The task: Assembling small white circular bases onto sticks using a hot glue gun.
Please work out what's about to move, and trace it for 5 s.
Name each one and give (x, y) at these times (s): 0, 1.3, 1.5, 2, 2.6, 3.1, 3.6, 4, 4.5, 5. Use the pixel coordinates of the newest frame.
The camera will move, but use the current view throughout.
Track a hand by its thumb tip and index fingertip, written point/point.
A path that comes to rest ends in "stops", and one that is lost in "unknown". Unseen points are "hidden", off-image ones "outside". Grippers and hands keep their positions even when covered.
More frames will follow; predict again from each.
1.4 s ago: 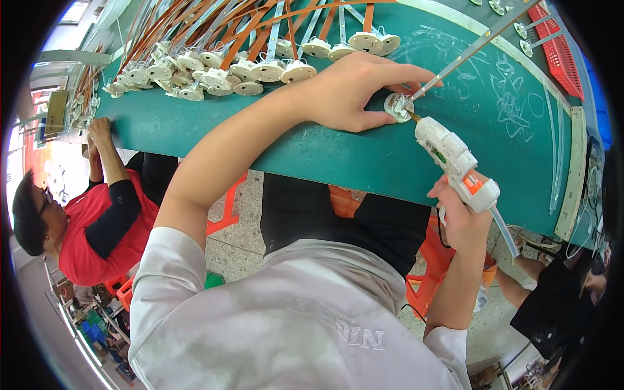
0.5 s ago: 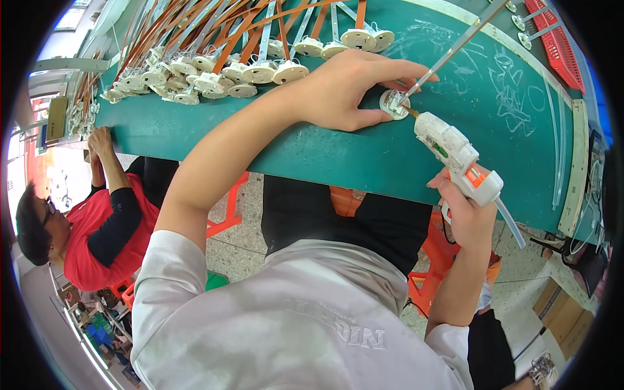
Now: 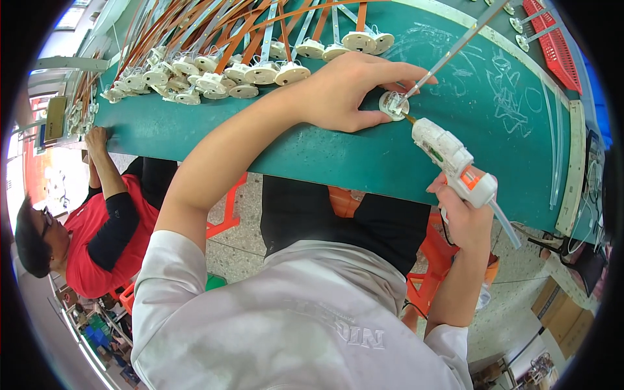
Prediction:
white hot glue gun: (452, 162) (472, 126) stops
stick with white round base: (445, 59) (566, 65) hidden hidden hidden hidden hidden hidden hidden hidden
stick with white round base: hidden hidden hidden hidden hidden (350, 16) (363, 43) (506, 181) (472, 41) (478, 59)
left hand: (386, 115)/(429, 82) (400, 148)/(419, 43) (403, 148)/(431, 67) (404, 140)/(431, 80) (404, 135)/(426, 86) (404, 140)/(393, 130) (398, 173)/(378, 154) (399, 126)/(389, 109) (410, 104)/(426, 62) (414, 100)/(433, 62)
right hand: (441, 189)/(439, 184) (487, 66)/(492, 69) (519, 15)/(522, 21) (514, 12)/(518, 20) (507, 22)/(519, 34) (348, 20)/(338, 11) (337, 28)/(356, 32) (524, 249)/(530, 252) (435, 74)/(432, 71) (488, 128)/(498, 93)

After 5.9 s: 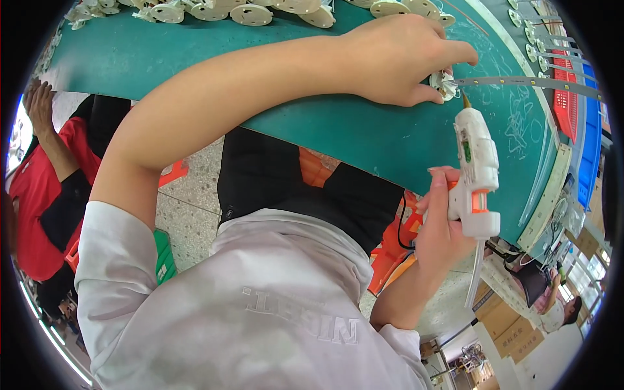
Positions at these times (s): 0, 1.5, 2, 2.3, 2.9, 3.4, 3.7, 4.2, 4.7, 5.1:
white hot glue gun: (476, 171) (464, 163) (460, 160) (457, 160) (462, 164) (459, 159) (458, 159) (462, 164) (459, 164) (452, 163)
right hand: (436, 177)/(437, 173) (431, 158)/(430, 169) (426, 154)/(428, 170) (423, 153)/(429, 166) (427, 162)/(427, 172) (424, 153)/(428, 164) (425, 154)/(429, 161) (427, 159)/(429, 168) (426, 163)/(426, 169) (421, 163)/(423, 173)

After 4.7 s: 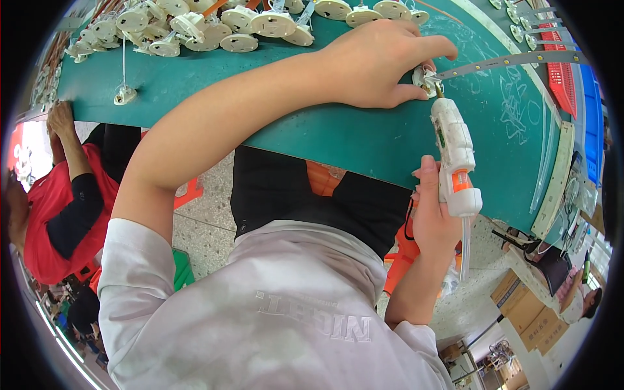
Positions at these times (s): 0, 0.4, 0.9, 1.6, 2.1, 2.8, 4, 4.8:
white hot glue gun: (455, 156) (448, 156) (452, 156) (471, 149) (465, 143) (470, 139) (452, 131) (453, 128)
stick with white round base: (495, 62) (498, 63) (501, 60) (497, 53) (543, 97) (497, 9) (505, 34) (511, 30)
left hand: (422, 91)/(448, 58) (425, 92)/(451, 59) (421, 92)/(451, 61) (410, 80)/(462, 62) (447, 104)/(482, 48) (482, 59)/(483, 45) (467, 43)/(452, 43) (468, 41)/(454, 43)
right hand: (423, 159)/(426, 166) (419, 160)/(424, 170) (420, 158)/(426, 163) (440, 156)/(441, 157) (439, 151)/(437, 151) (442, 154)/(442, 150) (426, 141)/(426, 150) (429, 146)/(438, 149)

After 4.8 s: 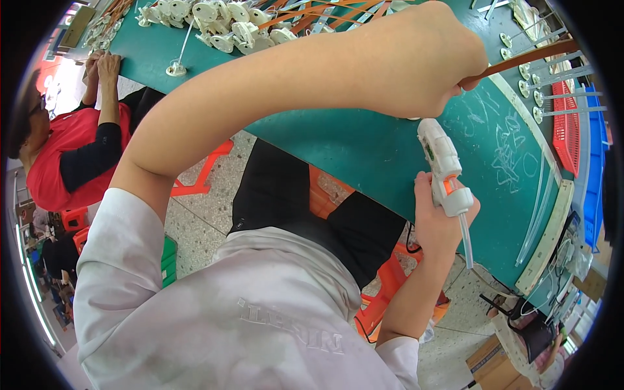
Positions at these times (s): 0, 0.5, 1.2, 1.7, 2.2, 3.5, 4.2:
white hot glue gun: (444, 165) (446, 163) (446, 164) (444, 164) (441, 164) (491, 182) (483, 179)
stick with white round base: (492, 69) (490, 70) (488, 74) (488, 68) (490, 71) (520, 12) (526, 3)
left hand: (452, 79)/(442, 82) (451, 77)/(442, 83) (456, 82)/(448, 85) (455, 80)/(448, 81) (454, 82)/(449, 85) (499, 37)/(502, 34) (510, 13)/(509, 12)
right hand: (418, 177)/(427, 183) (421, 178)/(431, 182) (420, 179)/(429, 187) (420, 180)/(430, 185) (417, 180)/(430, 185) (477, 190)/(480, 200) (475, 187)/(484, 189)

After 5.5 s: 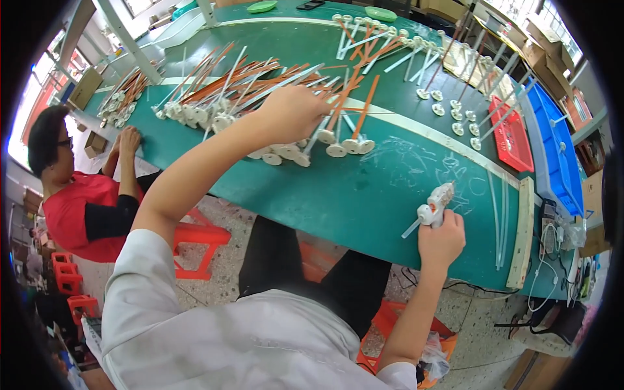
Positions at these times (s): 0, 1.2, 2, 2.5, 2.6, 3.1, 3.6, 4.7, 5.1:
white hot glue gun: (437, 204) (439, 205) (437, 206) (437, 244) (427, 251) (406, 240) (417, 227) (407, 225) (402, 224)
stick with white round base: (216, 117) (216, 117) (177, 120) (426, 129) (427, 134) (413, 143) (418, 155) stops
left hand: (311, 122)/(315, 119) (276, 109)/(282, 100) (180, 141)/(178, 141) (394, 173)/(396, 167) (396, 175)/(398, 169) (394, 177)/(390, 173) stops
right hand: (428, 213)/(441, 213) (429, 213)/(442, 214) (427, 216)/(440, 214) (425, 246)/(424, 247) (416, 255)/(417, 253) (391, 249)/(396, 251) (401, 236)/(401, 236) (390, 232)/(397, 236) (386, 233)/(398, 240)

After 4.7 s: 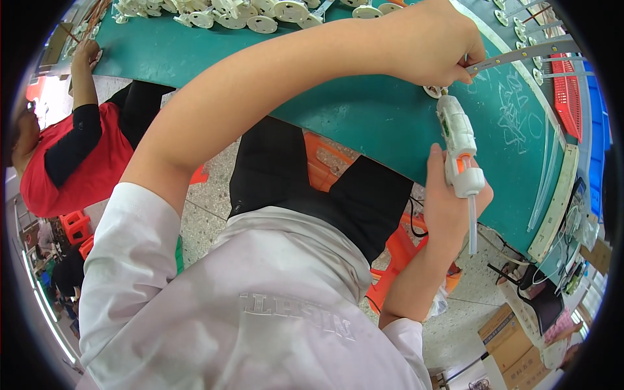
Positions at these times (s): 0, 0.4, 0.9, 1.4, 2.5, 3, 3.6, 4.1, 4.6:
stick with white round base: (497, 60) (497, 58) (497, 57) (500, 56) (499, 54) (492, 50) (469, 42) (475, 45) (479, 46)

